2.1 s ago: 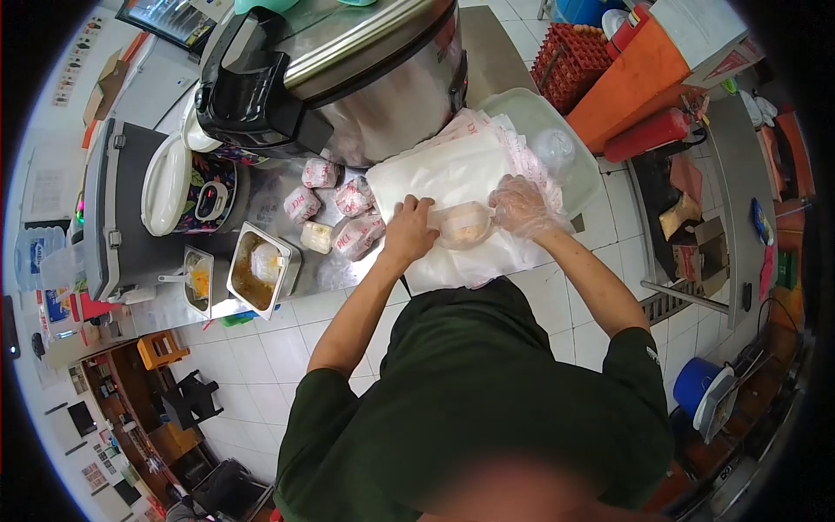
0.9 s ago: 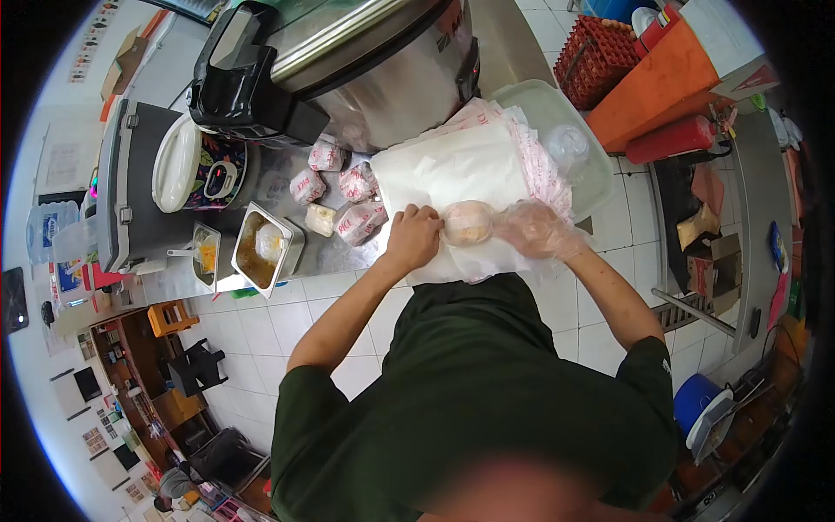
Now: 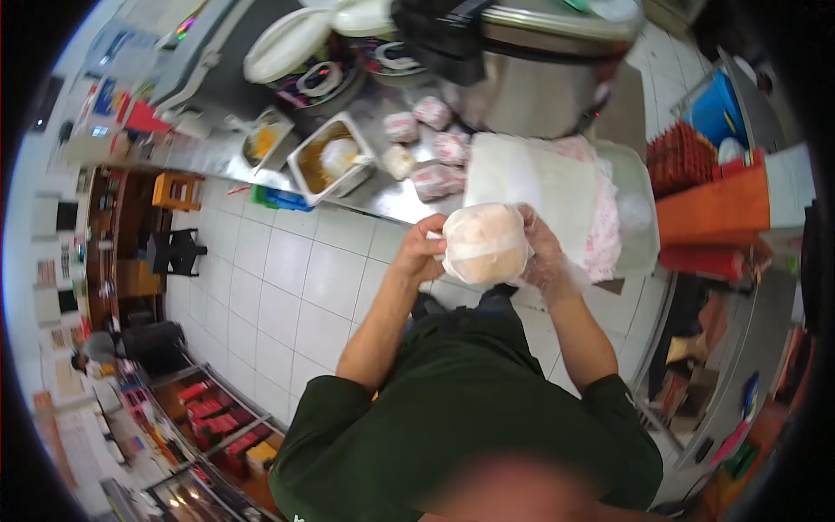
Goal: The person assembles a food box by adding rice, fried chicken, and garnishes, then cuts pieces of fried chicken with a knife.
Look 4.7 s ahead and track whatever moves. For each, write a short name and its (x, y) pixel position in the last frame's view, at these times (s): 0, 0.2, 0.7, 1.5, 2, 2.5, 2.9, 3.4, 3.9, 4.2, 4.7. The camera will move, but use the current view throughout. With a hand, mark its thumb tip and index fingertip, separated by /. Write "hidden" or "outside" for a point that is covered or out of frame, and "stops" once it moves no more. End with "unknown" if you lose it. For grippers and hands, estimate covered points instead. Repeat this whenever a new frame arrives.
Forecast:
paper-wrapped rice ball: (485, 244) (347, 283) (204, 367) (168, 402) (145, 383) (130, 387) (133, 399) (134, 402) (130, 390) (131, 379) (132, 378)
red and white cardboard food box: hidden hidden hidden hidden hidden hidden hidden hidden (102, 422) (106, 434) (108, 438)
left hand: (444, 245)/(451, 227) (312, 294)/(312, 266) (194, 380)/(198, 365) (169, 406)/(172, 404) (146, 390)/(151, 386) (128, 385)/(127, 387) (132, 398)/(131, 400) (132, 401)/(133, 402) (109, 414)/(107, 417) (112, 436)/(111, 439) (114, 446)/(113, 447)
right hand: (509, 235)/(506, 220) (376, 290)/(371, 261) (204, 358)/(202, 350) (164, 399)/(165, 397) (138, 380)/(141, 384) (128, 383)/(131, 388) (131, 396)/(134, 401) (132, 401)/(135, 403) (127, 387)/(131, 391) (128, 378)/(132, 381) (129, 376)/(133, 379)

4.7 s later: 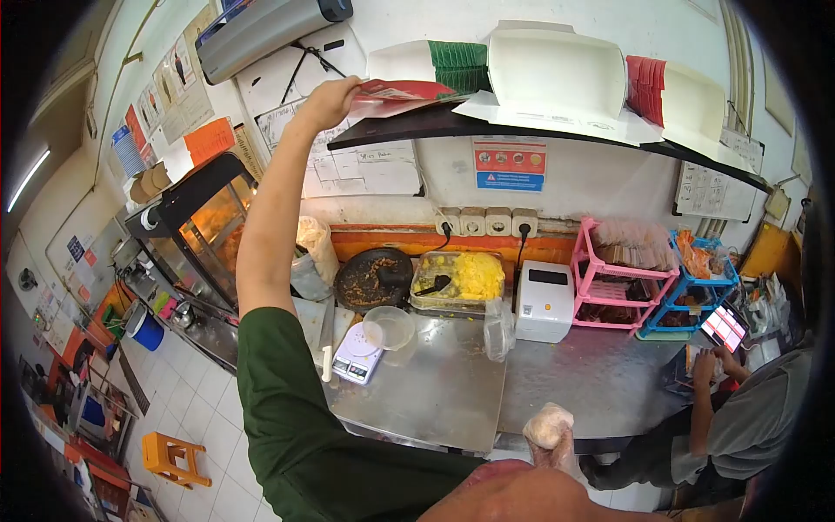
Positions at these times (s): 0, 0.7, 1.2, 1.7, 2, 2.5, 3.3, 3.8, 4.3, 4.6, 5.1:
paper-wrapped rice ball: (549, 425) (541, 430) (617, 440) (544, 398) (550, 395) hidden hidden hidden hidden hidden hidden
red and white cardboard food box: (407, 76) (323, 72) (559, 392) (554, 387) (553, 383) (510, 384) (457, 379) (426, 374) stops
left hand: (357, 96)/(365, 86) (209, 133)/(211, 124) (533, 389)/(537, 390) (527, 391)/(531, 392) (534, 391)/(541, 388) (418, 463)/(410, 439) (231, 351)/(231, 352) (159, 283)/(156, 278) (146, 240)/(139, 238) (146, 224)/(139, 215) (150, 226)/(145, 215)
right hand: (568, 424)/(557, 416) (561, 428)/(550, 417) (631, 444)/(624, 432) (545, 392)/(550, 397) (557, 387)/(560, 383) (487, 384)/(493, 365) (231, 306)/(245, 299) (239, 288)/(265, 284) (230, 315)/(253, 314) (226, 320)/(248, 320) (230, 326)/(251, 327)

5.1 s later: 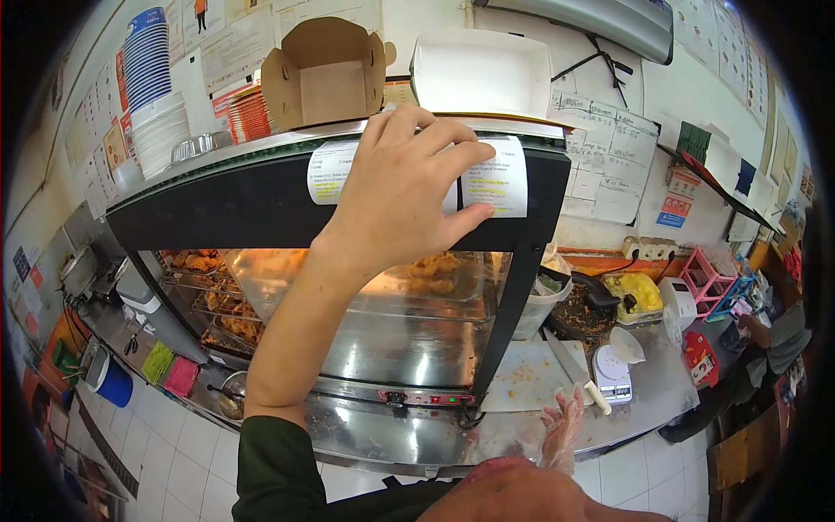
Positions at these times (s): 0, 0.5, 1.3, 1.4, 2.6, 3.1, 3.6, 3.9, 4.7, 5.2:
left hand: (477, 206)/(482, 157) (473, 209)/(482, 155) (465, 218)/(484, 160) (464, 220)/(484, 159) (450, 203)/(477, 157) (449, 202)/(478, 160) (378, 343)/(379, 320) (239, 450)/(241, 434) (282, 518)/(290, 518) (285, 513)/(293, 515)
right hand: (574, 401)/(579, 390) (575, 405)/(579, 393) (569, 407)/(574, 395) (569, 407)/(574, 395) (558, 410)/(562, 398) (556, 403)/(562, 390) (471, 391)/(459, 364) (228, 375)/(221, 355) (251, 278)/(261, 265) (226, 287)/(233, 263)

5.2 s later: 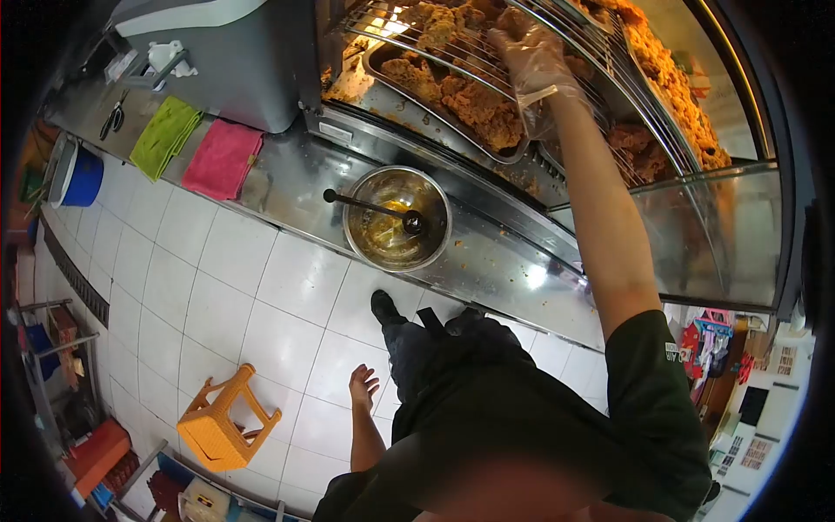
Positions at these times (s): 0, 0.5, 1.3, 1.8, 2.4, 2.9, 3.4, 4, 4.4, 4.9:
piece of fried chicken: (513, 23) (538, 67) (574, 153) (612, 386) (671, 387) (681, 261) (675, 254) stops
black stone pestle: hidden hidden hidden hidden (681, 254) (681, 254) (679, 247) (683, 243) (685, 234) (702, 232)
left hand: (362, 368)/(364, 365) (356, 371)/(357, 367) (363, 363)/(365, 360) (409, 377)/(402, 371) (539, 384)/(533, 378) (582, 371)/(576, 367) (572, 412)/(562, 410) (591, 395)/(581, 393) (577, 413)/(567, 412) (581, 404)/(572, 403)
right hand: (498, 29)/outside (546, 50)/(563, 33) (616, 143)/(579, 118) (634, 378)/(619, 374) (682, 398)/(677, 385) (691, 264)/(691, 258) (690, 266)/(699, 250) (695, 264)/(694, 250) (698, 254)/(696, 241) (716, 254)/(711, 244)

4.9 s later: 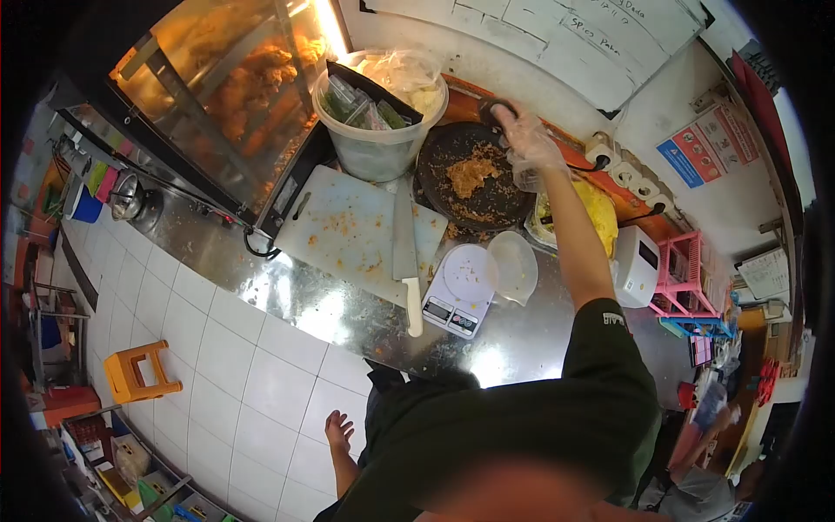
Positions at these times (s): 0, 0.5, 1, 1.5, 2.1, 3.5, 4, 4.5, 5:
piece of fried chicken: (471, 175) (471, 175) (471, 175) (471, 175) (464, 177) (632, 354) hidden hidden hidden
black stone pestle: (497, 115) (493, 143) (463, 184) (487, 144) (507, 154) stops
left hand: (337, 412)/(337, 410) (338, 414)/(340, 413) (338, 407)/(340, 405) (336, 407)/(338, 406) (329, 403)/(329, 402) (382, 398)/(379, 395) (414, 397)/(407, 393) (355, 419)/(355, 418) (330, 386)/(332, 384)
right hand: (492, 120)/(495, 115) (490, 140)/(494, 120) (463, 180)/(472, 162) (478, 152)/(483, 136) (443, 183)/(459, 151) (648, 350)/(645, 348) (676, 332)/(675, 321) (367, 111)/(367, 100) (372, 75)/(379, 72)

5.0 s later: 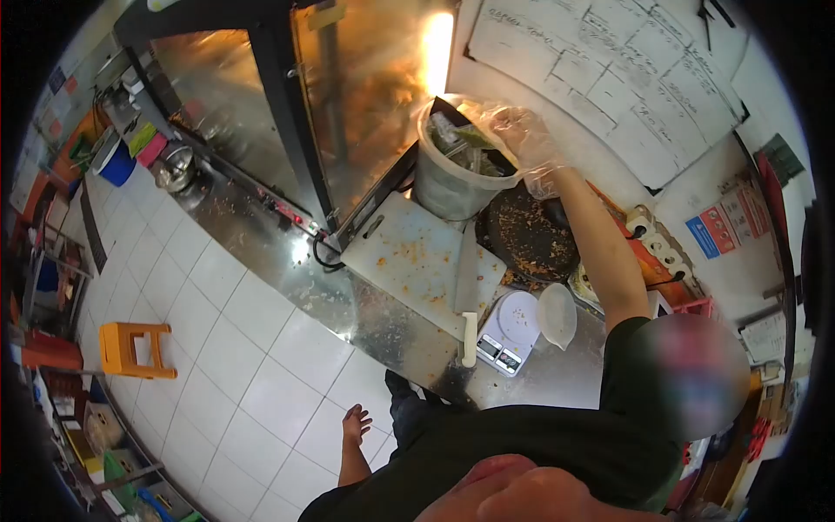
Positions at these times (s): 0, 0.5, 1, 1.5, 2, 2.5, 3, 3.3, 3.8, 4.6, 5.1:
small plastic sachet of green garnish: hidden (661, 347) (633, 428) hidden hidden hidden hidden hidden hidden hidden hidden
black serving spoon: (599, 276) (599, 276) (599, 276) (599, 276) (611, 265) (613, 248) (629, 270) (621, 275) (603, 271) (596, 270) (663, 311)
left hand: (359, 407)/(358, 405) (381, 413)/(380, 407) (437, 426)/(426, 421) (450, 452)/(436, 446) (413, 468)/(409, 465) (357, 411)/(354, 408) (346, 399)/(345, 397) (359, 400)/(356, 399) (364, 394)/(362, 394) (378, 363)/(376, 362) (363, 399)/(360, 398)
right hand: (490, 125)/(494, 124) (679, 348)/(682, 349) (640, 438)/(635, 438) (649, 321)/(648, 311) (590, 277)/(591, 272) (600, 258)/(623, 254) (604, 267)/(632, 267) (601, 265)/(626, 276) (601, 278)/(603, 275) (592, 276)/(594, 268) (662, 308)/(659, 299)

